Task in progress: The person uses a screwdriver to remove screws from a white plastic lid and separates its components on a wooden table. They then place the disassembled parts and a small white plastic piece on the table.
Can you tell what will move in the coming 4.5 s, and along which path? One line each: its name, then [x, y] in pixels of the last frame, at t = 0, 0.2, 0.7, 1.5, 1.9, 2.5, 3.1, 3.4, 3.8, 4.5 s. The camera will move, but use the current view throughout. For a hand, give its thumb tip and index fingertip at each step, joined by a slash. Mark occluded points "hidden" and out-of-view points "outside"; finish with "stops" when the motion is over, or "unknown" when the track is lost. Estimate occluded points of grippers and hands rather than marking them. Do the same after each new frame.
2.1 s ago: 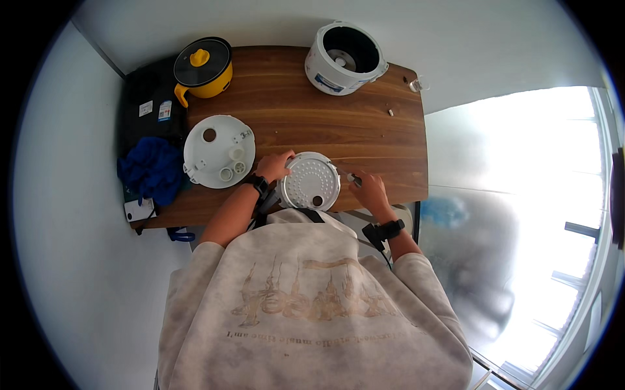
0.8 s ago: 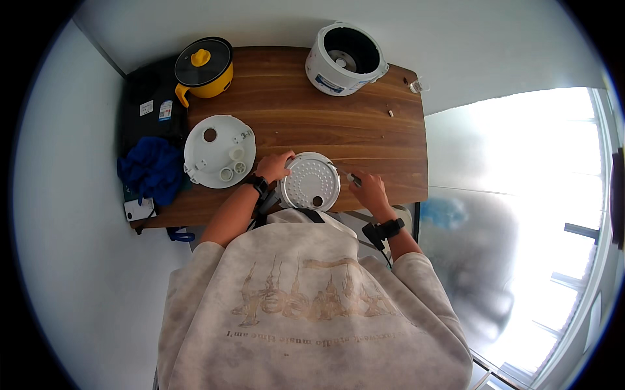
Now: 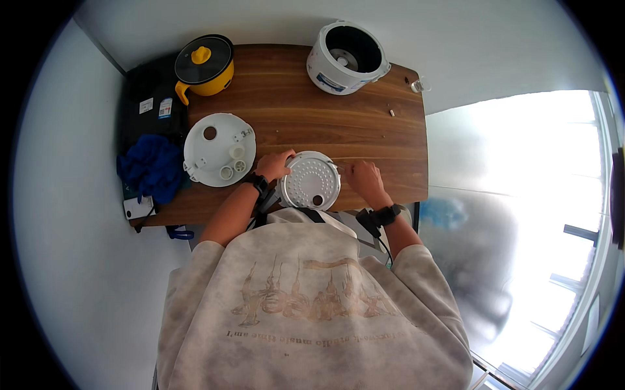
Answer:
screwdriver with gray and black handle: [345, 170] [344, 168] [347, 163] [351, 165] [343, 169] [336, 169] [331, 172] [331, 172] [330, 170] [329, 156]
left hand: [290, 172]/[292, 157] [290, 173]/[292, 156] [290, 172]/[292, 156] [286, 183]/[278, 185] [298, 163]/[297, 153] [295, 169]/[293, 159] stops
right hand: [347, 169]/[352, 173] [347, 168]/[349, 169] [357, 168]/[355, 163] [355, 171]/[357, 170] [349, 177]/[349, 169] [342, 172]/[343, 178] [338, 173]/[340, 184] [338, 172]/[340, 185] [336, 172]/[339, 183] [336, 158]/[338, 158]

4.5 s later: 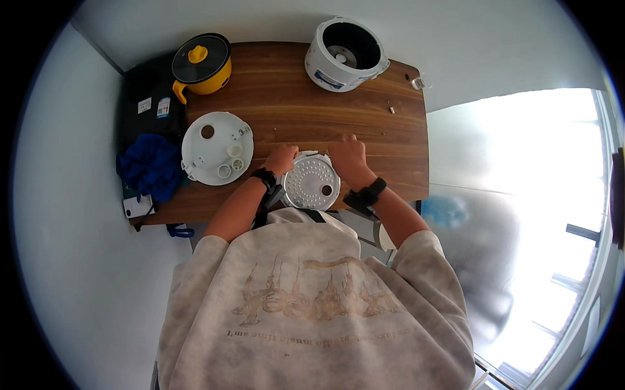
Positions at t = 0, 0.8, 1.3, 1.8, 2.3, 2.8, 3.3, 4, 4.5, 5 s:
screwdriver with gray and black handle: [327, 154] [336, 163] [332, 168] [329, 167] [329, 154] [320, 151] [337, 167] [330, 167] stops
right hand: [334, 155]/[337, 155] [340, 165]/[344, 169] [338, 168]/[340, 176] [334, 169]/[338, 175] [333, 157]/[340, 158] [328, 150]/[328, 147] [345, 175]/[350, 166] [334, 178]/[342, 168] [333, 179]/[340, 168] [328, 173]/[333, 163]

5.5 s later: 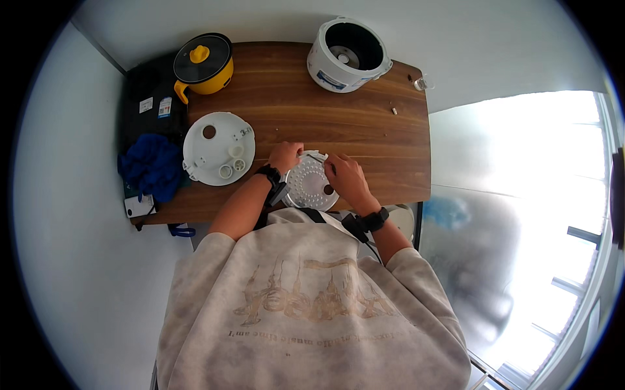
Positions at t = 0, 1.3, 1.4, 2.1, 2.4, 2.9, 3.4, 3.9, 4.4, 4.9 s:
screwdriver with gray and black handle: [325, 164] [326, 157] [329, 159] [343, 170] [343, 170] [342, 172] [346, 180] [353, 190] [357, 176] [353, 159]
left hand: [298, 160]/[299, 153] [299, 161]/[300, 153] [300, 161]/[300, 153] [307, 152]/[304, 153] [307, 150]/[305, 153] [307, 152]/[307, 154] [309, 154]/[308, 152] [309, 152]/[304, 153] [301, 148]/[295, 147] [274, 147]/[267, 148]
right hand: [328, 164]/[330, 164] [335, 165]/[330, 159] [337, 166]/[332, 160] [352, 178]/[350, 169] [352, 178]/[351, 171] [350, 179]/[351, 172] [354, 189]/[355, 181] [361, 198]/[363, 191] [364, 182]/[365, 176] [362, 168]/[365, 160]

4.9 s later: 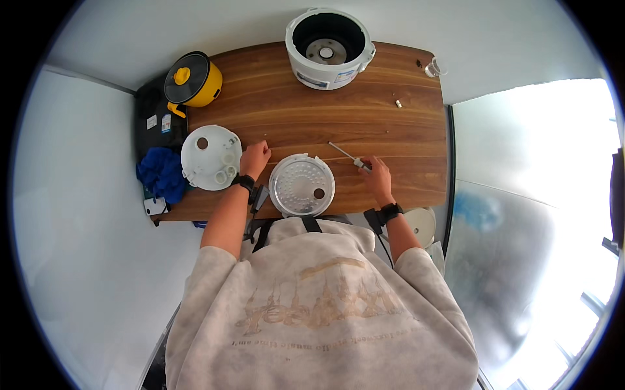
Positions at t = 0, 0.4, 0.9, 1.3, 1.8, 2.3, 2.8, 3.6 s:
round dimpled metal lid plate: [302, 185] [302, 185] [303, 182] [303, 181] [299, 186] [377, 137] [403, 162] [400, 162]
left hand: [270, 150]/[265, 151] [268, 153]/[263, 152] [277, 173]/[271, 172] [275, 174]/[274, 170] [269, 177]/[274, 177] [262, 181]/[263, 182] [285, 173]/[275, 164] [290, 169]/[286, 158]
right hand: [362, 169]/[365, 160] [361, 163]/[365, 154] [333, 175]/[339, 170] [331, 179]/[335, 172] [330, 189]/[330, 183] [402, 160]/[403, 158] [410, 186]/[411, 188] [375, 174]/[381, 178]

